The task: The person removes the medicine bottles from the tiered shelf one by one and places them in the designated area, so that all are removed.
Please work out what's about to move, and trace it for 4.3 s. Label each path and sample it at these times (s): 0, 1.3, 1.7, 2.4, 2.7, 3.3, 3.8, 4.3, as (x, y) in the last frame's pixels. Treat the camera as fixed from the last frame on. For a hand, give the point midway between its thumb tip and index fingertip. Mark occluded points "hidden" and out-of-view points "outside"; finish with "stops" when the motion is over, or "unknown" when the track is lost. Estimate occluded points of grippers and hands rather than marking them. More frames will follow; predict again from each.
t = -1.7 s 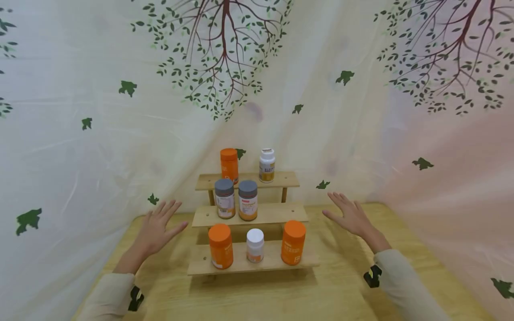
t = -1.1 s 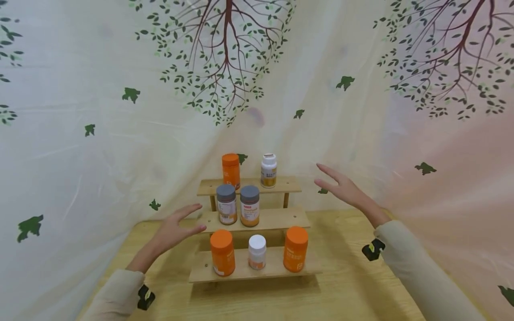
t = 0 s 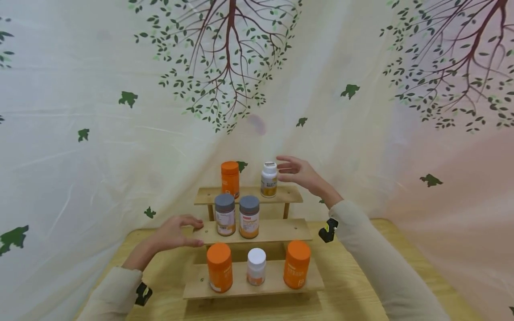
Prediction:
small white bottle with gold label: (269, 179) (269, 180) (271, 182) (281, 179) (294, 180) (317, 188) (322, 202) (319, 212)
right hand: (278, 167) (270, 173) (271, 175) (282, 174) (294, 174) (317, 184) (323, 197) (321, 208)

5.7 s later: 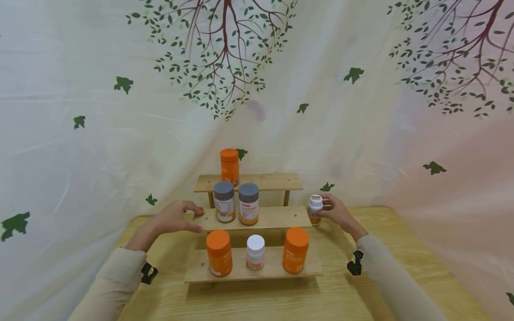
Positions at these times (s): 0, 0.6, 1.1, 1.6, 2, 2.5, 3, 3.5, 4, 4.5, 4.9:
right hand: (317, 205) (318, 205) (322, 198) (314, 171) (285, 159) (253, 150) (239, 154) (235, 159) (232, 160) (233, 160) (241, 159)

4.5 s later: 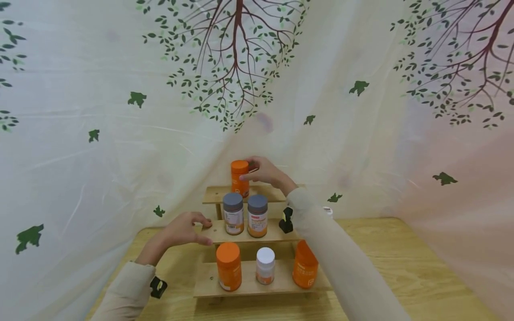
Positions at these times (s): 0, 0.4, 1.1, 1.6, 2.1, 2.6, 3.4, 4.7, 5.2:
orange bottle with orange cap: (240, 178) (247, 178) (256, 171) (267, 168) (286, 172) (309, 177) (340, 189) (352, 209) (350, 213)
right hand: (241, 171) (249, 169) (258, 163) (269, 160) (288, 164) (312, 168) (343, 181) (356, 202) (353, 205)

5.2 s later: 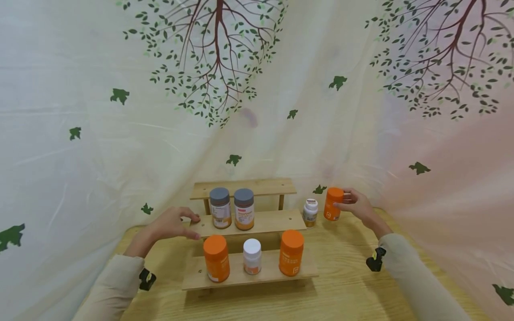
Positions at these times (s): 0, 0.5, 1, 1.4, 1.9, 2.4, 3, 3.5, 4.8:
orange bottle with orange cap: (333, 204) (330, 209) (330, 212) (329, 213) (327, 214) (326, 213) stops
right hand: (337, 197) (334, 203) (334, 206) (332, 207) (330, 207) (330, 206) (328, 206) (329, 205) (324, 185)

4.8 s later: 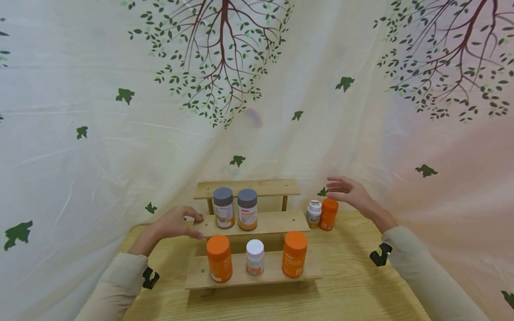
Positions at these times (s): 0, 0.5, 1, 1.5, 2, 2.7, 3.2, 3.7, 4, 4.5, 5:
gray-capped bottle with white and orange label: (247, 210) (247, 210) (247, 210) (247, 210) (247, 210) (247, 210) (247, 210) (249, 209) (253, 208) (264, 200) (279, 197)
right hand: (329, 186) (301, 182) (274, 186) (261, 191) (254, 195) (249, 203) (249, 203) (250, 204) (254, 201) (265, 194) (280, 191)

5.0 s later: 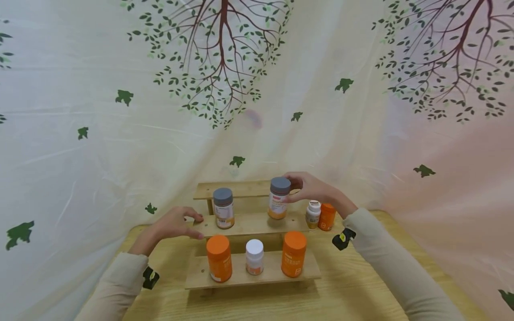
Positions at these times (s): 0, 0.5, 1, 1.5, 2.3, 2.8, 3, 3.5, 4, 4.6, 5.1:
gray-capped bottle with white and orange label: (279, 198) (297, 196) (316, 193) (334, 195) (348, 195) (349, 197) (350, 198) (350, 202) (350, 204) (347, 209) (345, 212)
right hand: (280, 192) (299, 189) (317, 188) (336, 189) (350, 190) (351, 192) (352, 193) (352, 198) (353, 201) (350, 206) (348, 208)

